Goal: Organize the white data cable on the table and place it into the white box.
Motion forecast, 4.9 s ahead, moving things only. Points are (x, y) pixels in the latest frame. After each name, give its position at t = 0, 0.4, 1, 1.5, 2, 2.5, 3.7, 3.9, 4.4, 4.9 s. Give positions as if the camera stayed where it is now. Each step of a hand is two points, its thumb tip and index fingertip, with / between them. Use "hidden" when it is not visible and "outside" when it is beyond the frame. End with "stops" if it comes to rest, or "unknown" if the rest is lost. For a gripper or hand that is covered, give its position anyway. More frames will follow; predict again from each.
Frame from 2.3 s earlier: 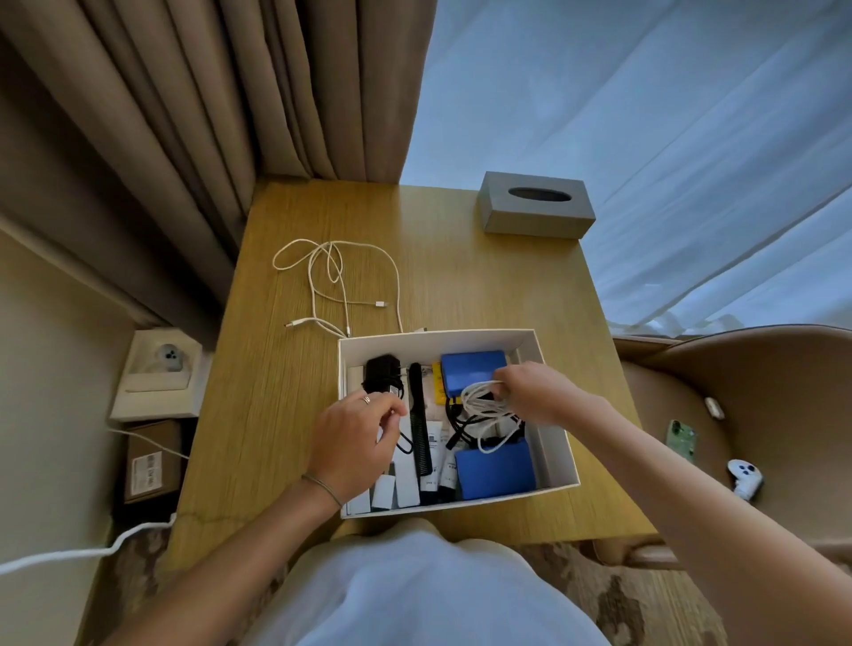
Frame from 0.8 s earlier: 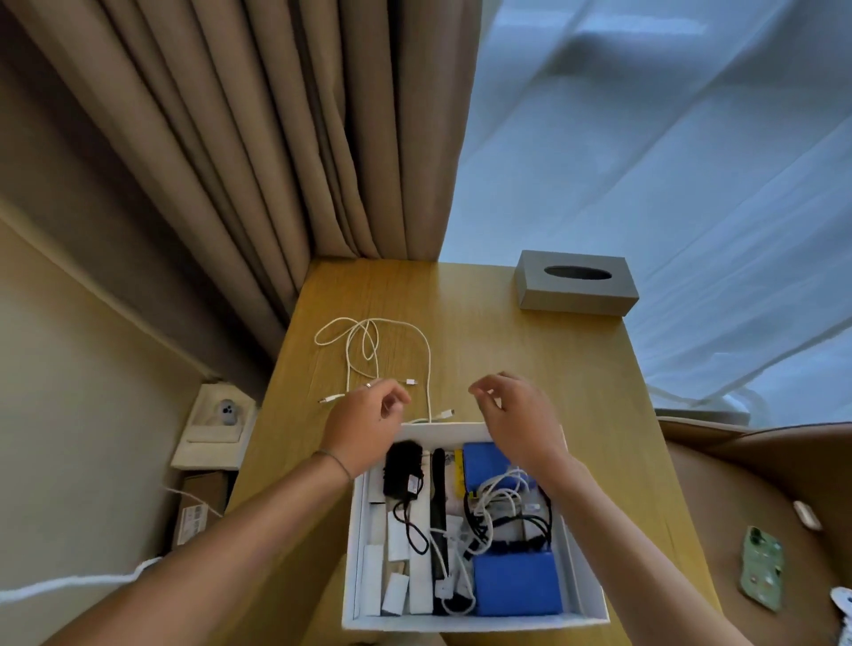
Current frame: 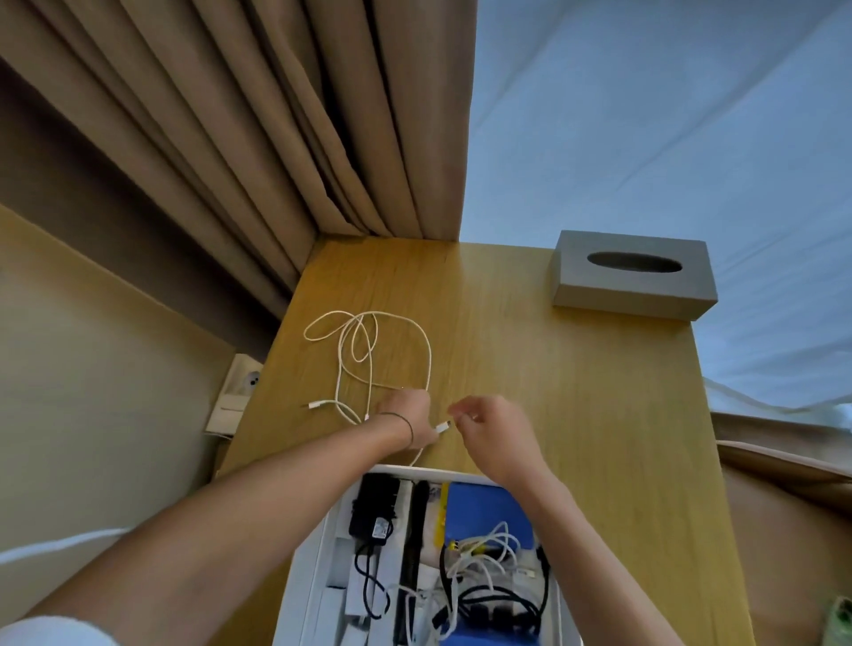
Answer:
thick white data cable: (386, 386) (384, 357) (351, 317) (283, 354) (364, 404) (399, 461) (410, 514) (384, 578) (387, 586) (403, 587)
left hand: (435, 434)/(418, 430) (417, 371)/(417, 387) (299, 281)/(297, 331) (164, 222)/(191, 251) (263, 345)/(279, 352) (359, 538)/(372, 498) (297, 517)/(314, 542) (306, 529)/(308, 511) (303, 534)/(314, 517) (297, 496)/(312, 487)
right hand: (462, 411)/(447, 409) (464, 404)/(449, 397) (309, 363)/(387, 236) (200, 418)/(277, 294) (364, 471)/(356, 502) (394, 503)/(366, 503) (375, 596)/(369, 578) outside/(365, 599) outside/(353, 567) (376, 545)/(374, 512)

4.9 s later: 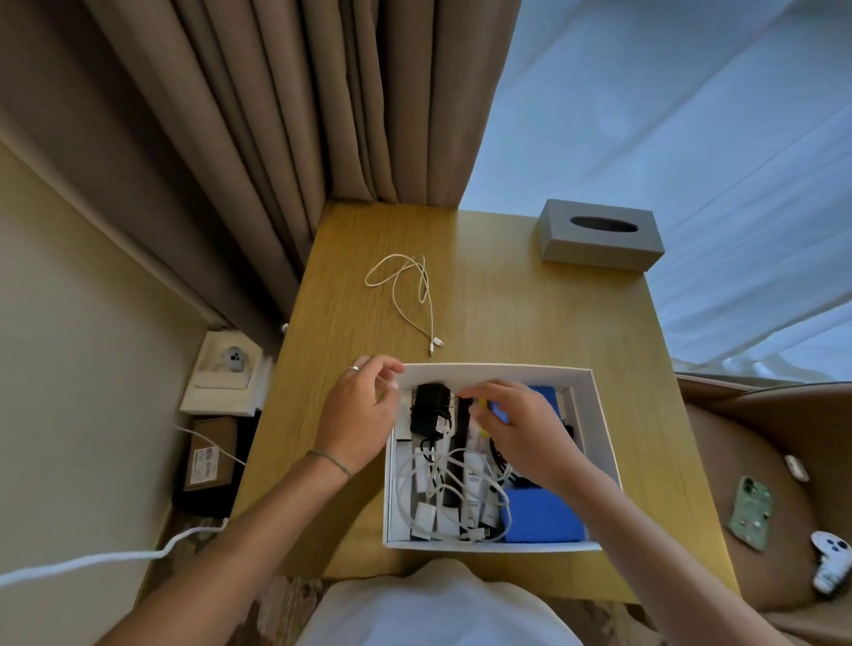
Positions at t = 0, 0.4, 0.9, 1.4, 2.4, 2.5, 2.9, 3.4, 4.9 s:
thin white data cable: (407, 285) (407, 285) (409, 281) (416, 278) (461, 255) (454, 269) (435, 346) (472, 353) (463, 404)
left hand: (391, 381)/(404, 372) (427, 326)/(431, 338) (441, 322)/(418, 344) (431, 339)/(425, 343) (415, 237)/(412, 246) (410, 224)/(409, 234) (429, 297)/(434, 317) (395, 352)/(385, 382) (468, 401)/(479, 412)
right hand: (471, 402)/(459, 386) (502, 329)/(480, 325) (495, 302)/(477, 300) (499, 301)/(483, 297) (489, 276)/(477, 293) (470, 307)/(457, 322) (449, 386)/(428, 389) (533, 347)/(521, 351) (468, 422)/(465, 423)

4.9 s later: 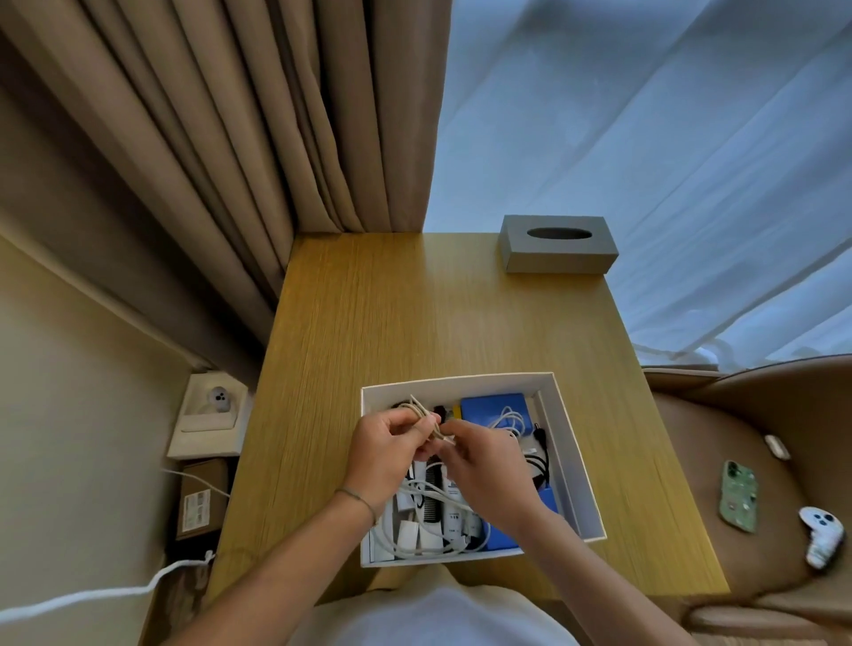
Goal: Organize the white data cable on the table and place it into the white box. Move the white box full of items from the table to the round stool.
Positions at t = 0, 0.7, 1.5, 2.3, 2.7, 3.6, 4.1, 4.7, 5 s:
white cardboard box: (475, 466) (475, 466) (465, 470) (478, 448) (494, 438) outside outside hidden hidden
coiled white cable: (509, 426) (509, 426) (499, 436) (523, 413) (544, 411) outside hidden hidden hidden
thick white data cable: (426, 513) (426, 513) (425, 512) (420, 489) (438, 467) outside outside outside hidden
thin white data cable: (426, 421) (438, 460) (441, 460) (462, 425) (478, 411) outside hidden hidden hidden
left hand: (431, 417)/(441, 427) (369, 440)/(378, 423) (377, 457)/(351, 432) (384, 425)/(387, 404) (399, 390)/(410, 368) (597, 635)/(628, 608) outside unknown
right hand: (431, 437)/(430, 439) (468, 431)/(472, 457) (542, 426)/(557, 407) (581, 431)/(571, 421) (603, 449)/(597, 440) outside unknown

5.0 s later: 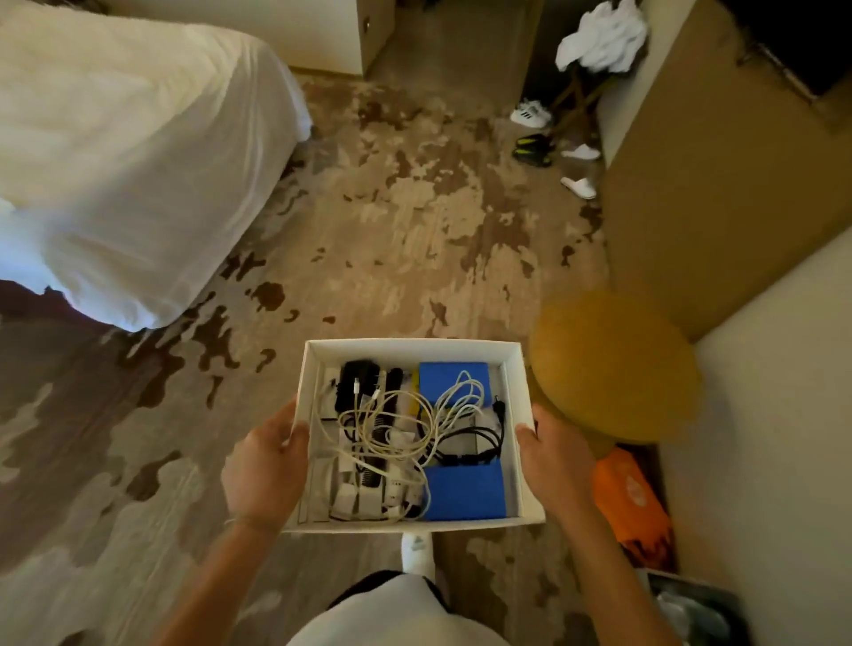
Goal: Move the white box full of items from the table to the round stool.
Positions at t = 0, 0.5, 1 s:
white cardboard box: (414, 434) (565, 355) (647, 334)
coiled white cable: (455, 404) (604, 338) (676, 322)
thick white data cable: (377, 472) (527, 375) (618, 347)
thin white data cable: (391, 424) (544, 343) (629, 324)
left hand: (299, 420)/(307, 392) (474, 323)/(483, 306) (572, 310)/(578, 297)
right hand: (519, 423)/(523, 441) (664, 368)/(663, 364) (725, 347)/(725, 342)

